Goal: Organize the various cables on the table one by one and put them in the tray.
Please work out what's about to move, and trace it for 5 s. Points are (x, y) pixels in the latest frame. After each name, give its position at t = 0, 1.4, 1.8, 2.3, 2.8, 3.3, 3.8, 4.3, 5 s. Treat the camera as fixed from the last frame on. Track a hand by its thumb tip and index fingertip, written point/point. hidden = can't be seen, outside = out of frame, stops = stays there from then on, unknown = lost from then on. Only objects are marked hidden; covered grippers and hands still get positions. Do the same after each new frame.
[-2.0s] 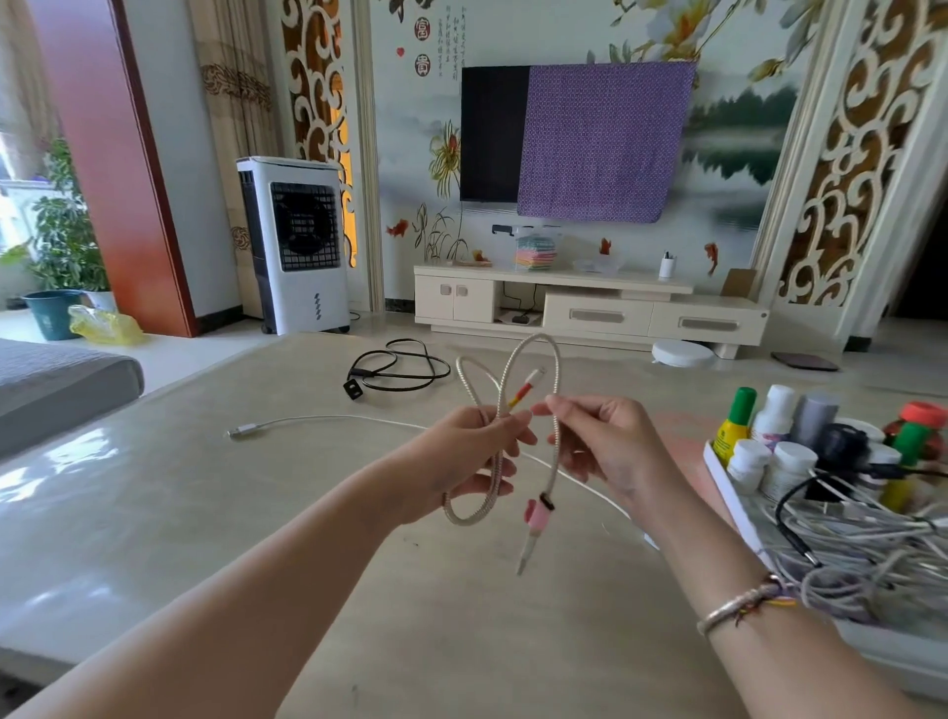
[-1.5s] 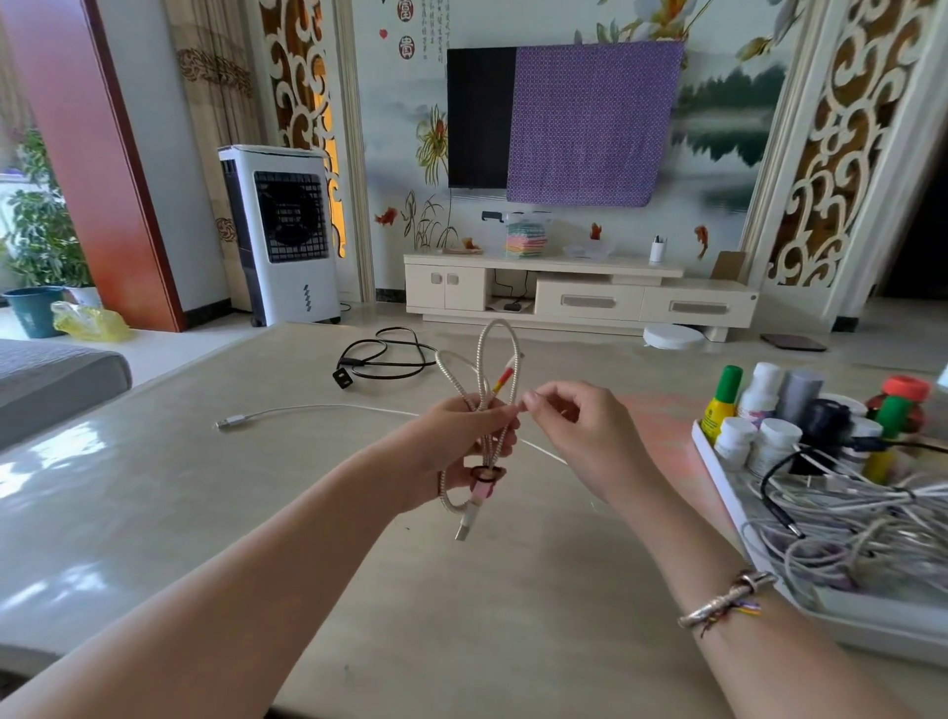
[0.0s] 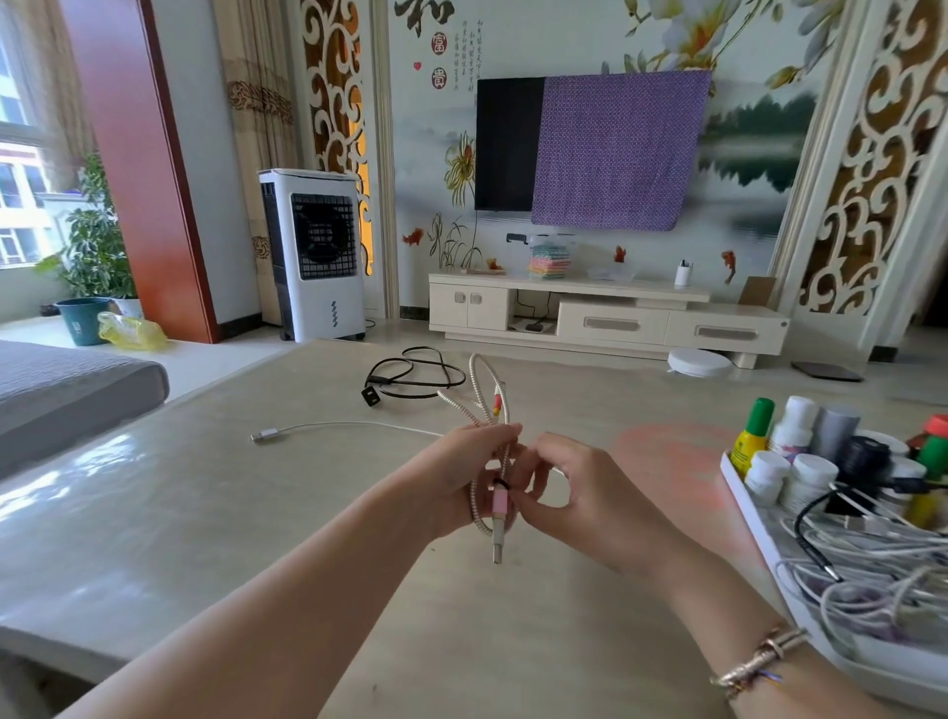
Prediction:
braided white cable with pink tag: (489, 452) (487, 444) (486, 451) (496, 429) (530, 412) (619, 455) (536, 492) (542, 503) outside
left hand: (522, 431)/(519, 456) (546, 420)/(544, 438) (528, 444)/(532, 446) (531, 421)/(513, 440) (549, 408)/(540, 427) (604, 477)/(575, 506) (556, 504)/(515, 522) (569, 520)/(491, 485) (749, 499)/(717, 504)
right hand: (511, 493)/(519, 491) (536, 447)/(556, 448) (541, 451)/(558, 457) (588, 416)/(590, 438) (571, 401)/(561, 382) (649, 366)/(581, 389) (534, 470)/(524, 465) (538, 481)/(562, 492) (746, 460)/(759, 467)

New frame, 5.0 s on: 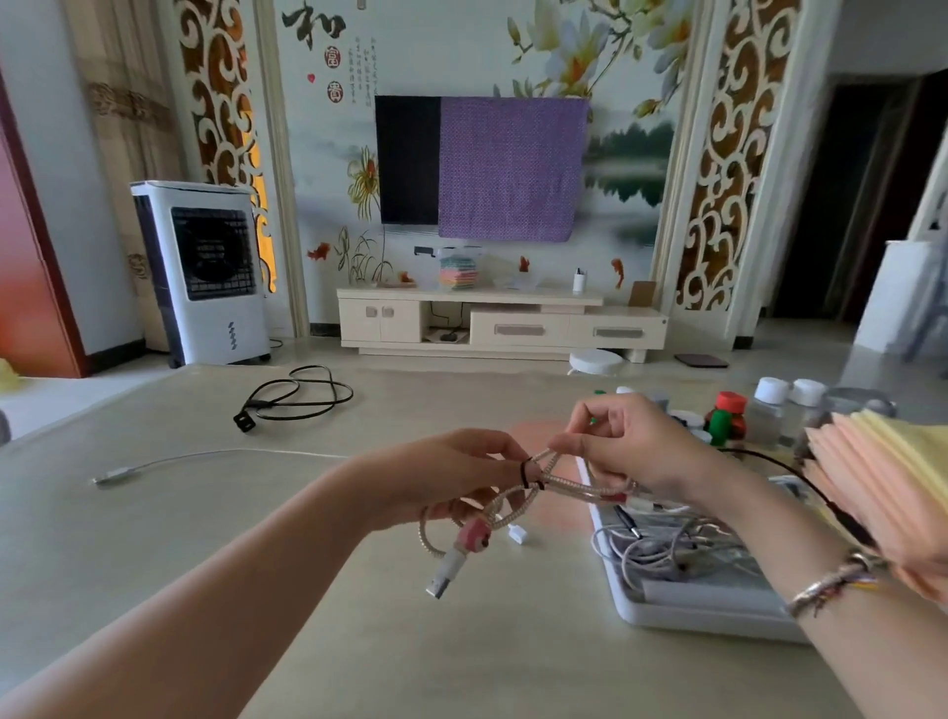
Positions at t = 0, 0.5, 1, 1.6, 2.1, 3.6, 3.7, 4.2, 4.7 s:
braided white cable with pink tag: (526, 482) (692, 462) (668, 495) (681, 498) stops
thin white cable: (318, 455) (318, 455) (318, 455) (417, 468) (342, 429) (361, 470) (376, 475) (380, 493) (368, 386)
left hand: (546, 479)/(534, 488) (645, 447)/(663, 445) (524, 448)/(565, 444) (296, 472)/(327, 469) (357, 470)/(366, 485) (301, 475)/(307, 464) (316, 495)/(348, 449) (354, 489)/(363, 485) (348, 413)/(345, 416)
right hand: (549, 446)/(568, 451) (749, 433)/(744, 449) (676, 482)/(650, 465) (456, 487)/(460, 476) (415, 449)/(406, 445) (391, 503)/(394, 515) (389, 508)/(391, 518) (408, 507)/(410, 489) (406, 459)/(439, 398)

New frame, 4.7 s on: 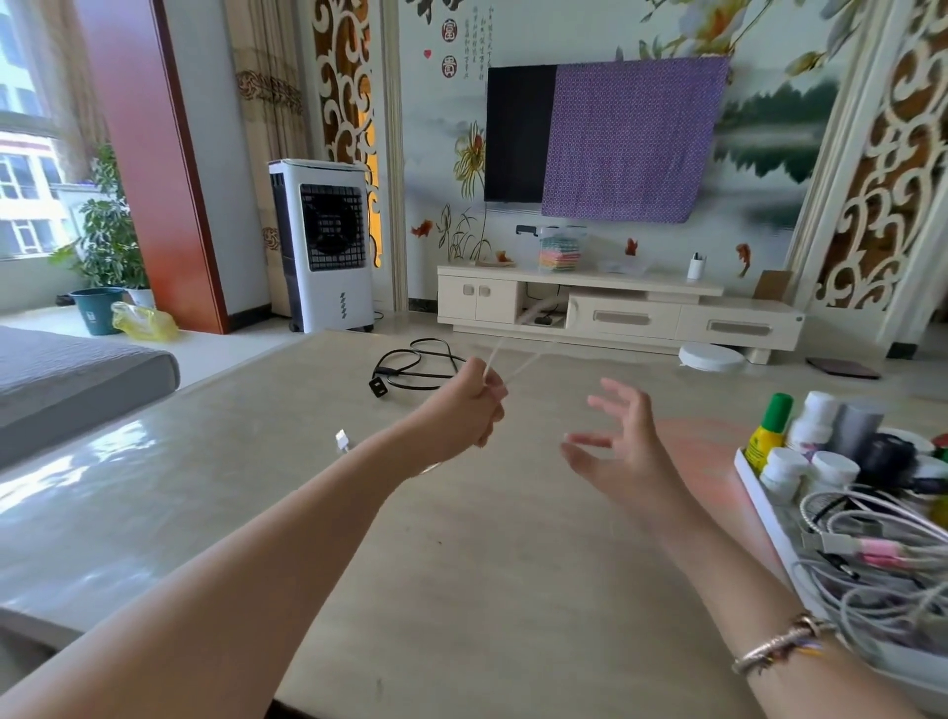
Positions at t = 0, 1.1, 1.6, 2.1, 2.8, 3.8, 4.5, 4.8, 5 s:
thin white cable: (507, 363) (531, 431) (571, 433) (877, 445) outside (899, 507) stops
black power cord: (416, 366) (416, 366) (416, 366) (416, 366) (416, 366) (416, 366) (407, 367) (442, 390) (482, 415)
left hand: (497, 389)/(497, 393) (532, 425)/(502, 434) (545, 446)/(535, 487) (819, 441)/(787, 436) outside/(912, 455) (428, 412)/(442, 398) (360, 419)/(375, 399) (387, 427)/(400, 411) (427, 441)/(440, 417)
right hand: (556, 446)/(593, 383) (556, 451)/(553, 440) (580, 435)/(589, 358) outside outside (559, 430)/(530, 417) (420, 387)/(428, 392) (469, 406)/(479, 420) (511, 441)/(525, 467)

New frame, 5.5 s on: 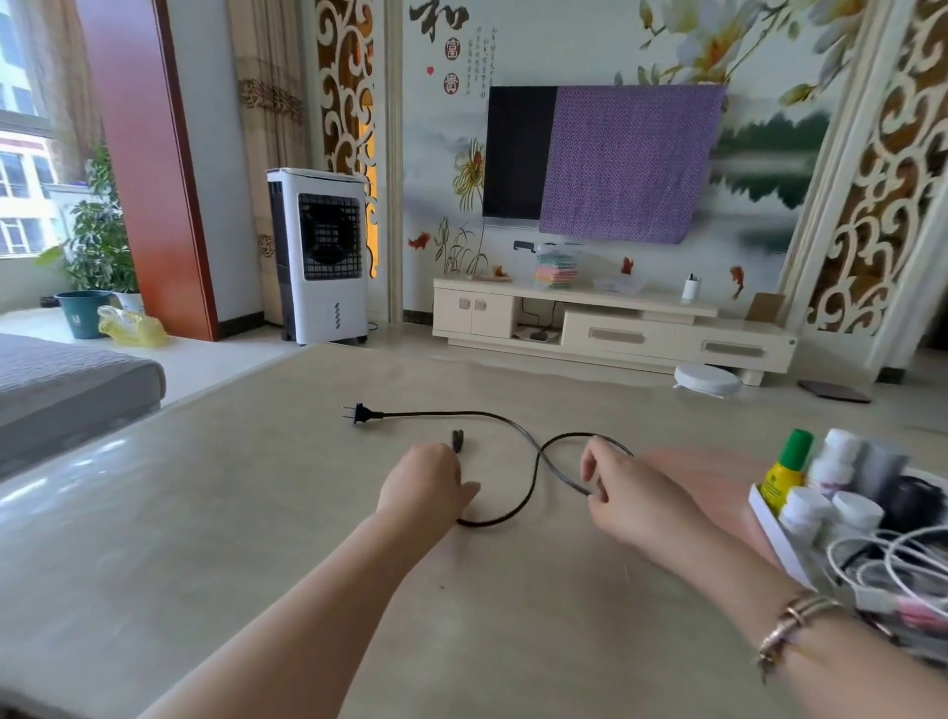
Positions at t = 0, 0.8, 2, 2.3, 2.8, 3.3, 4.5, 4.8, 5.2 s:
black power cord: (536, 463) (526, 487) (529, 458) (546, 448) (542, 438) (526, 439) (501, 474) (506, 495) (527, 529)
left hand: (473, 479)/(451, 493) (442, 488)/(462, 492) (449, 419)/(451, 435) (456, 392)/(477, 392) (491, 406)/(507, 395) (473, 407)/(483, 397) (448, 416)/(465, 405) (516, 441)/(512, 452) (587, 556)/(564, 513)
right hand: (599, 492)/(589, 477) (533, 498)/(527, 497) (639, 435)/(648, 414) (670, 476)/(674, 419) (600, 465)/(586, 459) (550, 455)/(530, 446) (595, 536)/(589, 539) (617, 526)/(600, 536) (583, 523)/(595, 536)

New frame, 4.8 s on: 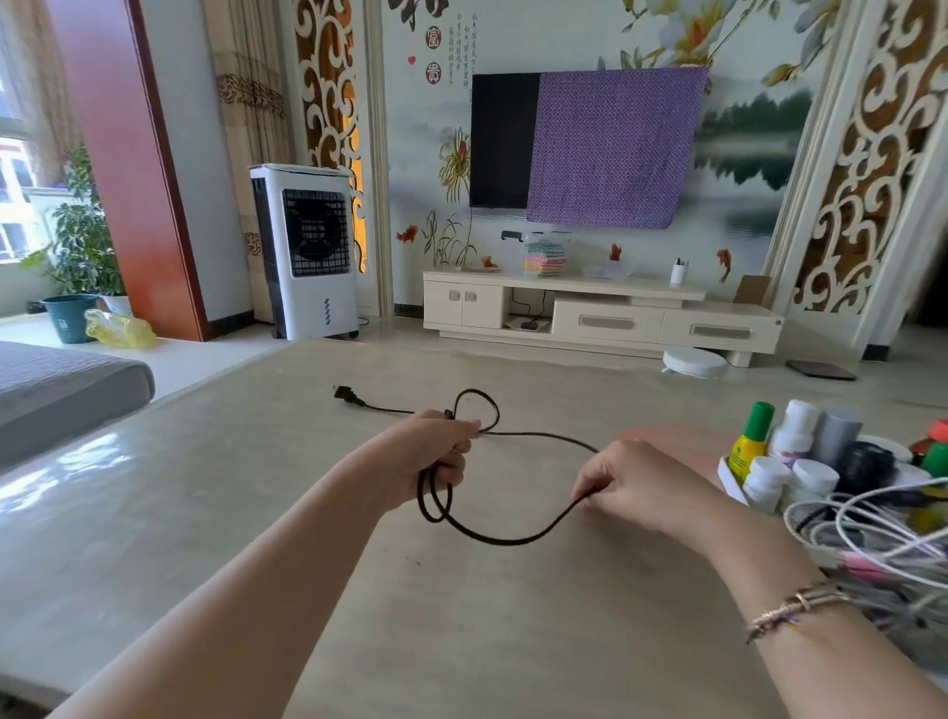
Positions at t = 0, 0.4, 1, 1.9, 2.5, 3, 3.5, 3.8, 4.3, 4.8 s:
black power cord: (481, 474) (502, 505) (491, 478) (496, 442) (507, 447) (508, 431) (497, 430) (479, 404) (444, 414) (484, 457)
left hand: (488, 422)/(485, 433) (554, 527)/(535, 489) (504, 471)/(507, 478) (547, 457)/(526, 444) (537, 438)/(545, 448) (534, 423)/(542, 440) (516, 407)/(524, 403) (499, 363)/(511, 368) (463, 368)/(470, 371) (500, 423)/(510, 432)
right hand: (586, 499)/(570, 509) (552, 497)/(564, 509) (573, 451)/(570, 447) (582, 381)/(573, 395) (593, 377)/(592, 372) (574, 400)/(581, 403) (566, 411)/(552, 396) (467, 523)/(454, 486) (579, 448)/(562, 448) (520, 439)/(539, 426)

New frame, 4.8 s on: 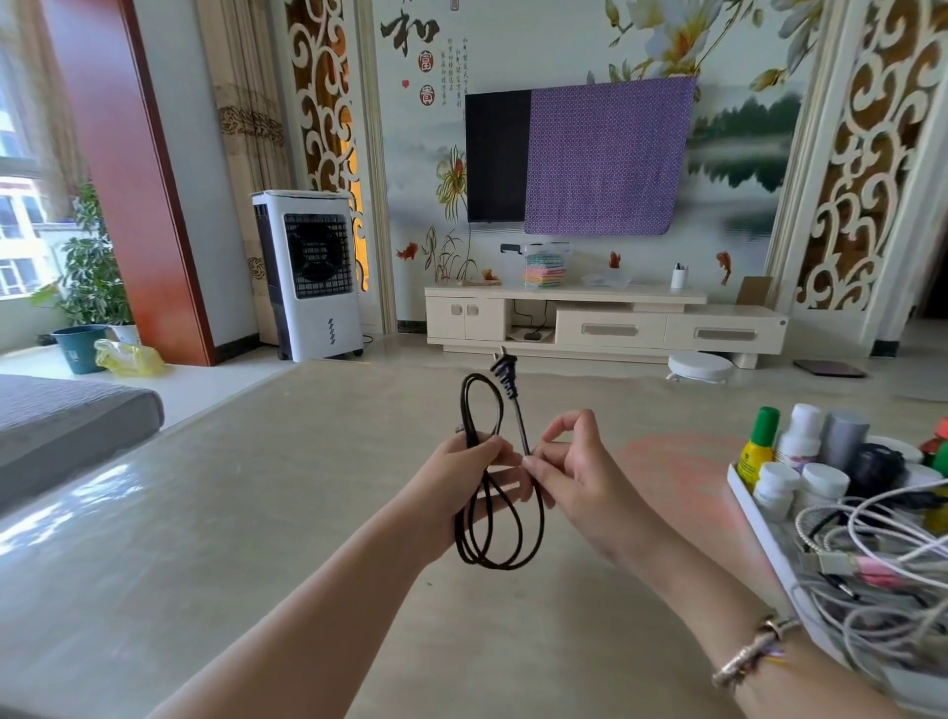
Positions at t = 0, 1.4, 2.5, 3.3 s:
black power cord: (490, 474) (516, 474) (620, 562) outside
left hand: (505, 439)/(515, 448) (546, 461)/(560, 469) (600, 611)/(623, 567) outside
right hand: (525, 455)/(543, 441) (564, 409)/(565, 414) (680, 650)/(636, 502) outside

